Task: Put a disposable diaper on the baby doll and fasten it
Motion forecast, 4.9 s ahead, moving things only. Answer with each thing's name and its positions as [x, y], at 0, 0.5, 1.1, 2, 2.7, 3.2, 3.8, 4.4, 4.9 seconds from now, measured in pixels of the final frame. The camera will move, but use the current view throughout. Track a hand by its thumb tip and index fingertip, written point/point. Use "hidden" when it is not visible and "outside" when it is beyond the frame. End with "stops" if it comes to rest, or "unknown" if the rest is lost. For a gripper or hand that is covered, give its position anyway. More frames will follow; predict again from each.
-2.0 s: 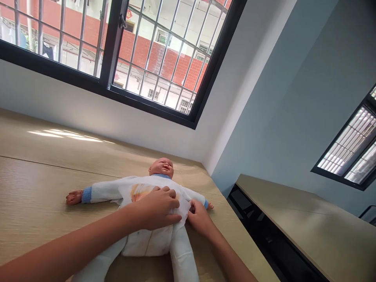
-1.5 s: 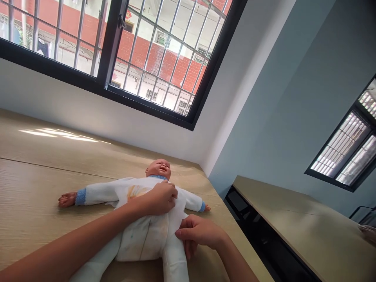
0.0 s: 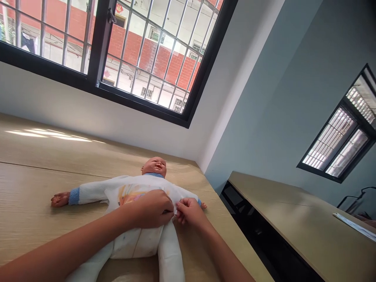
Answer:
right hand: [176, 203]/[179, 211] [177, 211]/[179, 211] [181, 207]/[188, 208] [180, 206]/[188, 208] [180, 201]/[185, 203] [171, 198]/[174, 201] [169, 199]/[172, 202] [163, 197]/[164, 203] [157, 203]/[157, 202]

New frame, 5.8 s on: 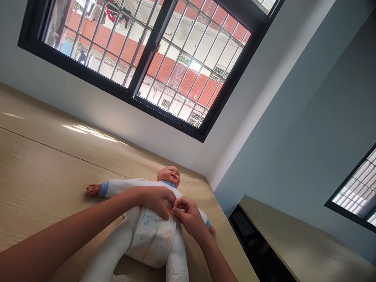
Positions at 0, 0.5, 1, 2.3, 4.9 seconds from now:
white disposable diaper: [153, 233] [153, 232] [155, 231] [164, 234] [166, 224]
left hand: [166, 220]/[174, 213] [164, 215]/[172, 205] [151, 214]/[161, 194] [143, 208]/[150, 199] unknown
right hand: [173, 210]/[175, 210] [169, 207]/[168, 208] [169, 200]/[174, 209] [159, 217]/[154, 218] [150, 225]/[144, 223]

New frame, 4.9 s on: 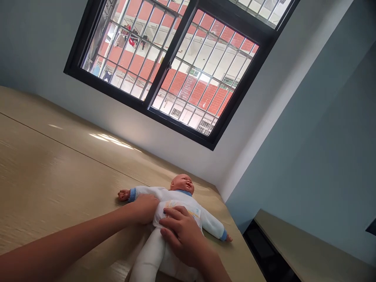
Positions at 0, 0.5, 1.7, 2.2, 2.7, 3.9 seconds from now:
white disposable diaper: [178, 232] [178, 230] [177, 236] [179, 240] [175, 240] [178, 242]
right hand: [163, 231]/[158, 229] [163, 231]/[158, 228] [164, 229]/[159, 226] [166, 215]/[153, 215] [159, 223]/[154, 229] [159, 224]/[154, 225]

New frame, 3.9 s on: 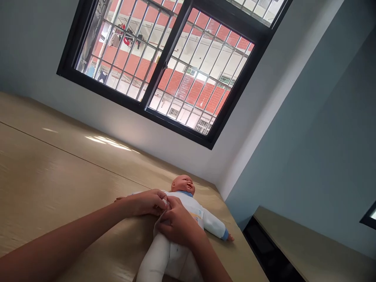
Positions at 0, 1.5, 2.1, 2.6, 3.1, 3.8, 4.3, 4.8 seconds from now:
left hand: [166, 209]/[166, 206] [172, 218]/[171, 218] [180, 218]/[180, 218] unknown
right hand: [160, 226]/[155, 226] [174, 222]/[177, 215] [184, 215]/[183, 210] [205, 223]/[204, 226] [203, 249]/[201, 236] [200, 238]/[205, 247] [197, 237]/[203, 248] [206, 229]/[206, 244]

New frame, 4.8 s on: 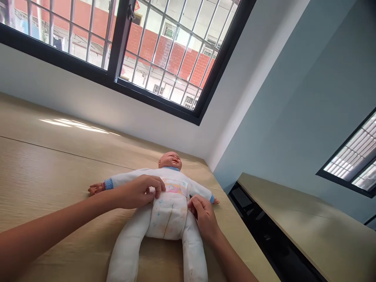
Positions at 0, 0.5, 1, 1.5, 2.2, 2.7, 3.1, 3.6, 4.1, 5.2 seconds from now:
white disposable diaper: [169, 211] [167, 214] [167, 213] [163, 217] [163, 221] [162, 220] [162, 221] [161, 220] [162, 220] [163, 218]
left hand: [150, 195]/[156, 199] [163, 219]/[162, 218] [163, 200]/[166, 194] [158, 200]/[156, 193] [169, 192]/[154, 197] [163, 191]/[155, 197] [164, 191]/[155, 197] [158, 226]/[155, 199] [158, 222]/[155, 199] [152, 189]/[148, 191]
right hand: [192, 198]/[192, 210] [177, 218]/[185, 224] [184, 201]/[188, 210] [180, 208]/[188, 215] [180, 201]/[181, 204] [179, 195]/[183, 205] [177, 197]/[180, 202] [171, 220]/[178, 203] [176, 212]/[180, 203] [189, 198]/[192, 205]

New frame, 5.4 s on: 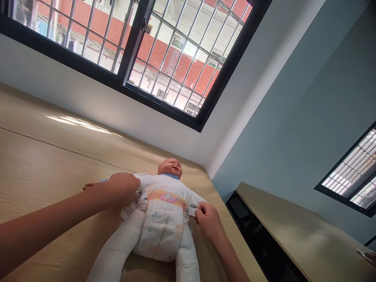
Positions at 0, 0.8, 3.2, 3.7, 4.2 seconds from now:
white disposable diaper: [161, 224] [161, 225] [153, 249] [151, 270] outside
right hand: [198, 212]/[199, 217] [208, 219]/[207, 222] [182, 253]/[179, 254] unknown

